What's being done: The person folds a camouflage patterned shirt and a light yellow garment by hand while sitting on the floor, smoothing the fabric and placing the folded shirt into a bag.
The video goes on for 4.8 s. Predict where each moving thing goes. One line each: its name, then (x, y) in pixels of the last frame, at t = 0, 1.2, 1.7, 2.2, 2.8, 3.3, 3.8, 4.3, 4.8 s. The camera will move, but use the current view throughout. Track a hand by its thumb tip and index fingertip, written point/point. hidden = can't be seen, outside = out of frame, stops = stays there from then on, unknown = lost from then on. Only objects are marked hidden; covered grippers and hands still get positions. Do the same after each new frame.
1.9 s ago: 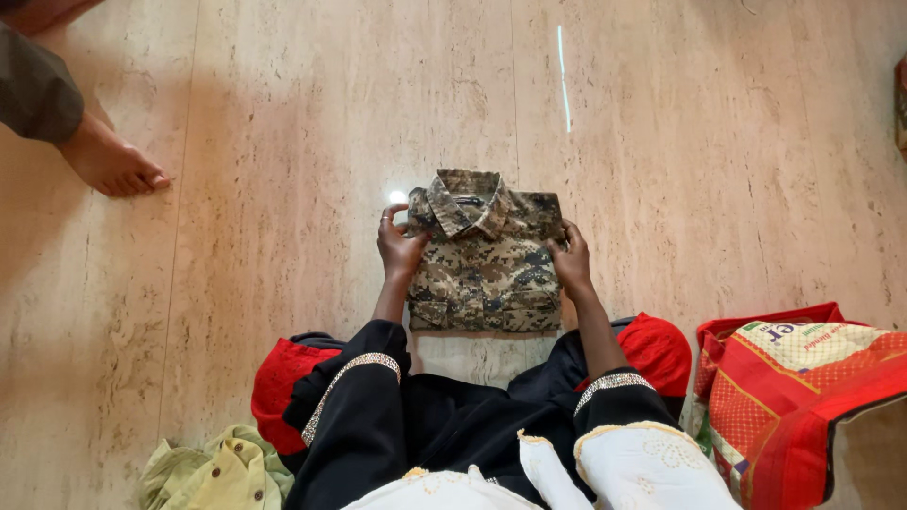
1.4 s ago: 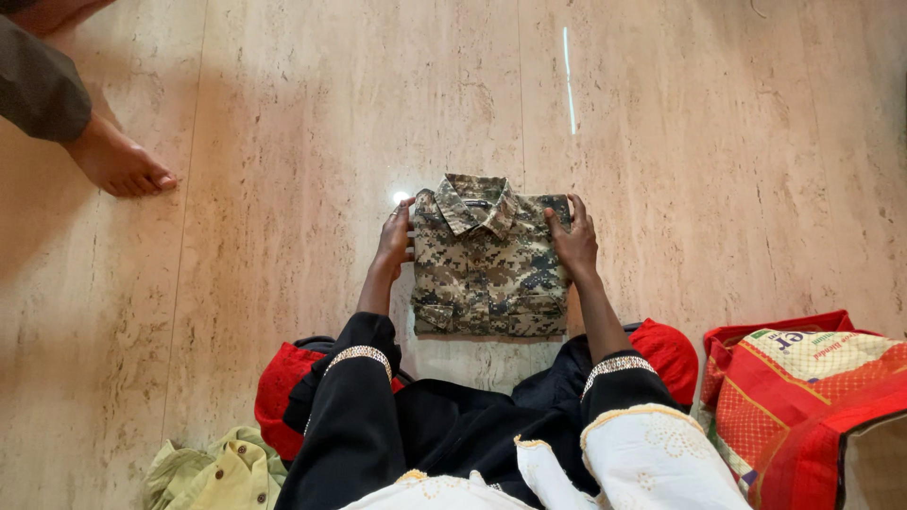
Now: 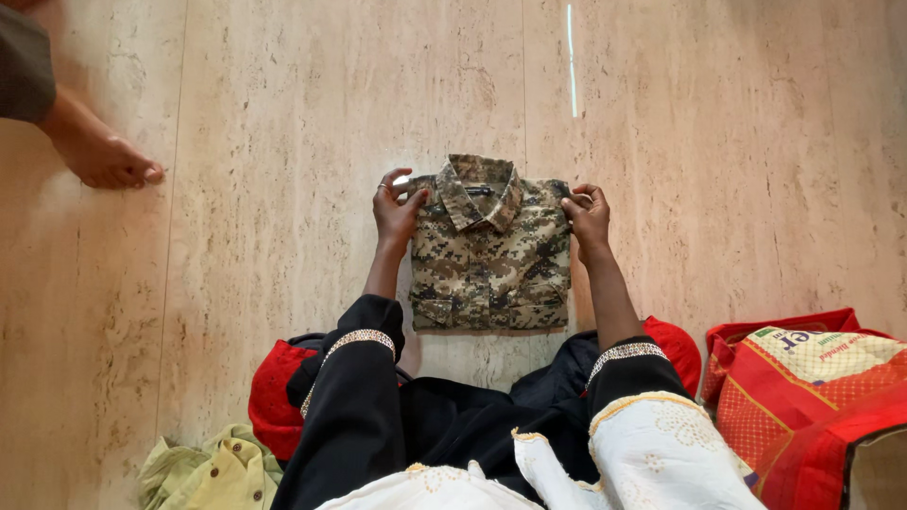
left hand: (427, 192)/(411, 170) (483, 305)/(472, 268) (466, 307)/(438, 264) (488, 339)/(489, 305) (507, 357)/(535, 335) (511, 339)/(515, 322) (422, 299)/(407, 290) (422, 304)/(413, 297) (417, 309)/(413, 299)
right hand: (564, 200)/(574, 191) (518, 289)/(532, 255) (546, 311)/(546, 291) (563, 325)/(558, 319) (575, 312)/(572, 306) (556, 301)/(562, 292) (450, 328)/(453, 303) (433, 289)/(408, 276) (425, 271)/(417, 273)

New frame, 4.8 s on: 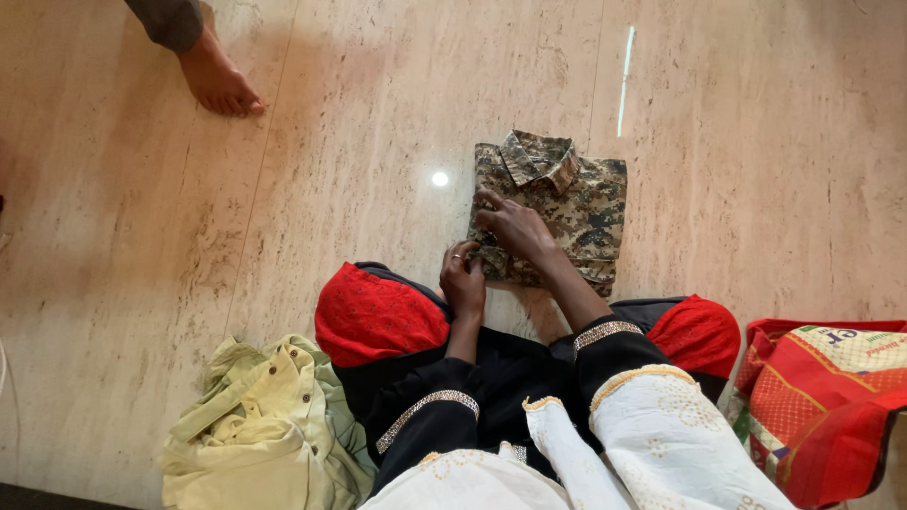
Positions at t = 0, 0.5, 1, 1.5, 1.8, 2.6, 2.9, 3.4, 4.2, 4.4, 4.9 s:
camouflage patterned shirt: (548, 215) (548, 215) (548, 215) (548, 215) (548, 215) (548, 215) (548, 215) (544, 243) outside outside outside
left hand: (477, 256)/(474, 246) (477, 265)/(478, 260) (489, 253)/(470, 251) (478, 238)/(458, 234) (535, 220)/(531, 193) (515, 227)/(498, 192) (523, 222)/(497, 187) (481, 213)/(478, 217) (850, 366)/outside outside (906, 477)/outside
right hand: (488, 223)/(480, 224) (504, 216)/(489, 220) (584, 246)/(599, 224) (616, 244)/(647, 234) (561, 217)/(578, 186) (592, 230)/(623, 204) (579, 234)/(627, 204) (608, 240)/(612, 243) outside outside outside

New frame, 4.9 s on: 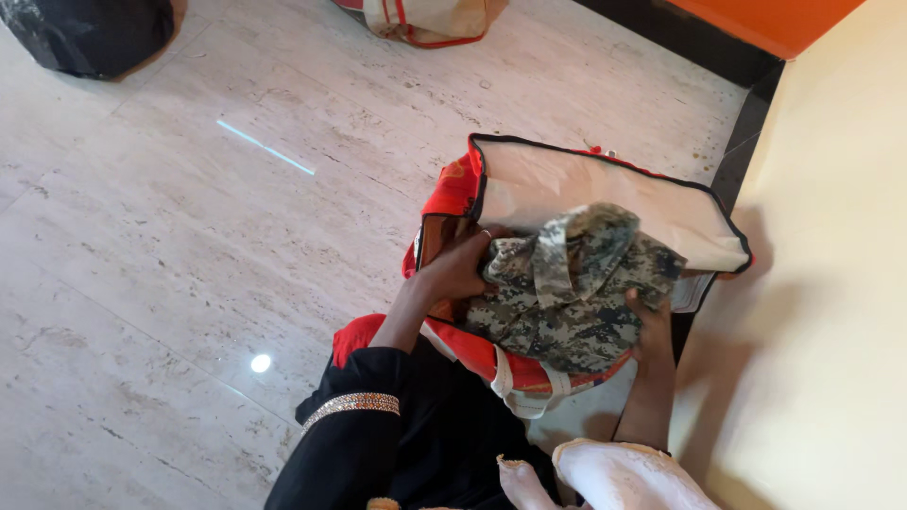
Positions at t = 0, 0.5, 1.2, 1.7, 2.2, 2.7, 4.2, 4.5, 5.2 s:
camouflage patterned shirt: (574, 290) (573, 259) (569, 251) (538, 276) (531, 275) (498, 333) stops
light yellow shirt: outside outside outside outside outside outside outside (148, 349) (212, 345)
left hand: (495, 292)/(511, 231) (516, 113)/(526, 61) (549, 224)/(564, 191) (595, 322)/(556, 267) (555, 349)/(531, 296) outside unknown
right hand: (632, 296)/(644, 277) (609, 254)/(624, 233) (495, 270)/(524, 224) (520, 266)/(535, 229) (500, 257)/(517, 222) (425, 352)/(431, 330) outside (217, 487)/(192, 458) (312, 462)/(305, 435)

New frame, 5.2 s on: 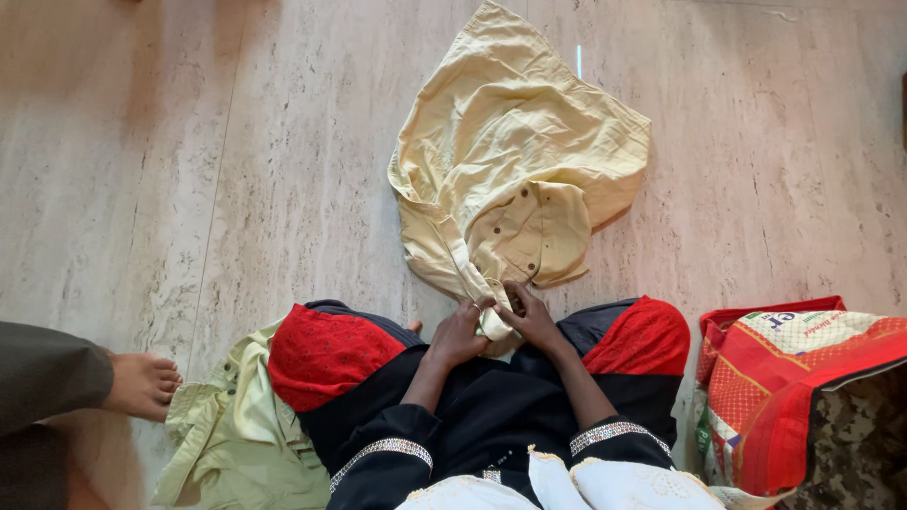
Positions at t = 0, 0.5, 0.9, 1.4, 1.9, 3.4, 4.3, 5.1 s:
light yellow shirt: (510, 177) (511, 181) (514, 199) (515, 199) (526, 180) (525, 155) (518, 141) (514, 161)
left hand: (489, 334)/(493, 297) (472, 281)/(464, 265) (486, 268)/(455, 260) (471, 269)/(467, 259) (450, 163)/(434, 165) (462, 246)/(452, 221) (468, 229)/(446, 200) (512, 292)/(506, 262)
right hand: (498, 309)/(505, 289) (517, 338)/(498, 303) (510, 384)/(487, 357) (528, 365)/(498, 338) (568, 241)/(563, 241) (537, 256)/(548, 227) (532, 227)/(544, 201) (507, 287)/(509, 253)

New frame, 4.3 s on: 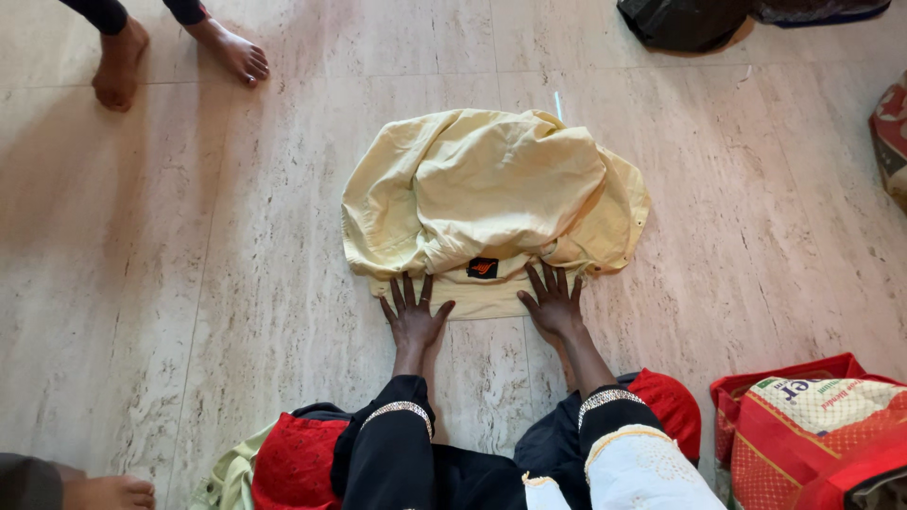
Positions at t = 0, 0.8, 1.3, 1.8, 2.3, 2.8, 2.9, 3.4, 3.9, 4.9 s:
light yellow shirt: (496, 210) (495, 230) stops
left hand: (453, 303)/(428, 273) (505, 370)/(496, 336) (455, 353)/(414, 324) (418, 340)/(381, 320) (481, 362)/(448, 323) (493, 373)/(465, 330) (458, 346)/(423, 317) (471, 351)/(439, 316) (493, 365)/(467, 324) (391, 328)/(384, 332)
right hand: (519, 295)/(530, 265) (500, 362)/(498, 326) (518, 343)/(546, 314) (533, 333)/(558, 307) (492, 360)/(508, 326) (479, 370)/(488, 331) (510, 350)/(531, 318) (501, 352)/(522, 320) (486, 362)/(498, 326) (568, 326)/(578, 317)

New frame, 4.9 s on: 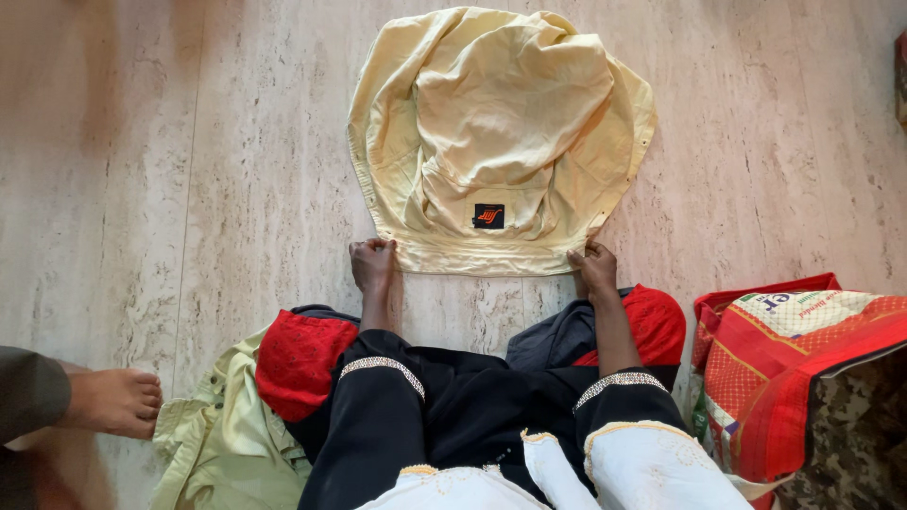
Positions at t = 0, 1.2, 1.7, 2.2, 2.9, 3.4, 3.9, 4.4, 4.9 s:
left hand: (392, 243)/(384, 247) (386, 228)/(357, 221) (388, 245)/(364, 234) (384, 252)/(375, 232) (412, 247)/(417, 235) (462, 276)/(445, 246) (479, 275)/(444, 237) (422, 255)/(376, 241) (428, 262)/(395, 242)
right hand: (570, 247)/(579, 240) (592, 232)/(602, 224) (573, 248)/(597, 236) (568, 253)/(591, 235) (560, 256)/(560, 235) (514, 268)/(532, 243) (493, 281)/(502, 246) (537, 261)/(574, 241) (531, 269)/(567, 249)

